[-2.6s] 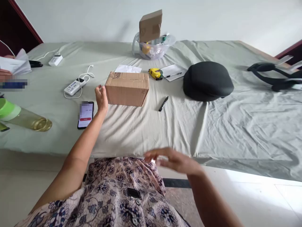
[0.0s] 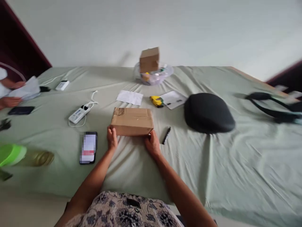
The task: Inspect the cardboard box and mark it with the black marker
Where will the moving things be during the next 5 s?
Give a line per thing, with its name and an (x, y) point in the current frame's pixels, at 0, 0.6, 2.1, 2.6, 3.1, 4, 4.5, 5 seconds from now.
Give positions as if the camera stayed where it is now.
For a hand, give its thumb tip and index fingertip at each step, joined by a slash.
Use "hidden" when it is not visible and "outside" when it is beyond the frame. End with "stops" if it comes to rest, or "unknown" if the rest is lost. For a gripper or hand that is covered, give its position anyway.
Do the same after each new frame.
right hand: (146, 139)/(144, 132) (147, 140)/(149, 137) unknown

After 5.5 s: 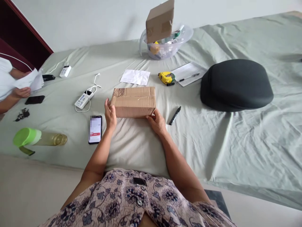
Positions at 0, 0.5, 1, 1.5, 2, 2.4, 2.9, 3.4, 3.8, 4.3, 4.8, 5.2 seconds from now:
long taped cardboard box: (134, 102) (136, 102) (132, 104) (139, 107) (136, 106) (136, 102) (137, 103) (131, 106) (133, 107) (139, 102) (140, 104) (135, 104)
left hand: (112, 104)/(109, 98) (127, 116)/(115, 110) (114, 111)/(112, 109) (132, 116)/(117, 109) (123, 112)/(116, 107) (123, 117)/(119, 116) (129, 115)/(116, 114) (123, 112)/(112, 107) (130, 116)/(123, 110) (132, 116)/(118, 108) (132, 118)/(127, 106) (120, 113)/(129, 109)
right hand: (146, 116)/(148, 107) (150, 117)/(149, 110) (152, 117)/(151, 111) (145, 117)/(157, 109) (154, 114)/(153, 109) (149, 120)/(152, 118) (145, 116)/(155, 114) (136, 125)/(140, 126) (139, 124)/(149, 110) (135, 125)/(139, 118) (144, 120)/(148, 113) (156, 117)/(152, 107)

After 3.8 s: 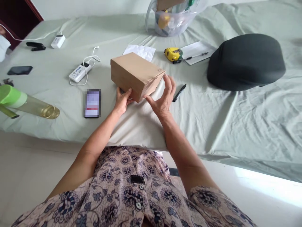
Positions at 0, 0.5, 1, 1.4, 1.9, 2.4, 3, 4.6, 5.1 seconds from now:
long taped cardboard box: (136, 76) (143, 69) (145, 71) (139, 70) (144, 72) (141, 68) (141, 68) (144, 79) (144, 82)
left hand: (132, 86)/(123, 83) (134, 85)/(118, 81) (135, 86)/(129, 77) (121, 81)/(131, 80) (120, 82)/(135, 82) (116, 78)/(131, 79) (121, 82)/(125, 80) unknown
right hand: (142, 93)/(154, 79) (137, 97)/(141, 91) (148, 89)/(153, 84) (162, 84)/(157, 77) (146, 95)/(169, 70) (145, 97)/(162, 72) (158, 92)/(155, 80) (169, 81)/(169, 73) (174, 79)/(165, 87)

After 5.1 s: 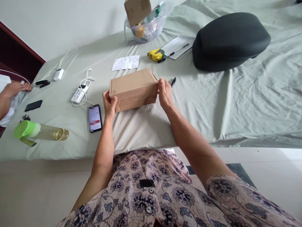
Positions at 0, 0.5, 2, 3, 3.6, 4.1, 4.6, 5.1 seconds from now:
long taped cardboard box: (134, 90) (125, 88) (132, 87) (130, 86) (126, 84) (129, 80) (129, 79) (133, 78)
left hand: (113, 97)/(110, 93) (105, 94)/(106, 91) (123, 95)/(114, 92) (137, 104)/(124, 90) (116, 100)/(111, 88) (116, 99)/(110, 86) (123, 95)/(118, 90) (130, 96)/(125, 93)
right hand: (159, 80)/(155, 88) (144, 92)/(144, 85) (141, 91)/(144, 86) (147, 89)/(144, 85) (149, 86)/(145, 86) (145, 91)/(146, 75) (136, 99)/(140, 80) (138, 94)/(140, 80)

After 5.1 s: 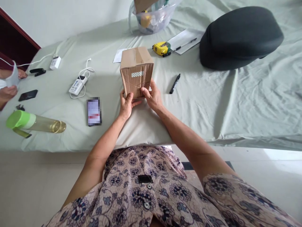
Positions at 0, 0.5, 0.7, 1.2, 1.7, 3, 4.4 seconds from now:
long taped cardboard box: (137, 71) (132, 71) (128, 71) (123, 72) (121, 72) (123, 71) (126, 71)
black marker: (175, 83) (175, 83) (175, 83) (169, 80) hidden (147, 95) (168, 84)
left hand: (133, 90)/(127, 87) (133, 92)/(128, 89) (131, 90)/(127, 90) (126, 89)/(120, 87) (124, 88)/(117, 86) (126, 88)/(118, 83) (124, 101)/(121, 99)
right hand: (141, 89)/(144, 74) (139, 90)/(140, 79) (153, 79)/(150, 79) (167, 85)/(164, 84) unknown

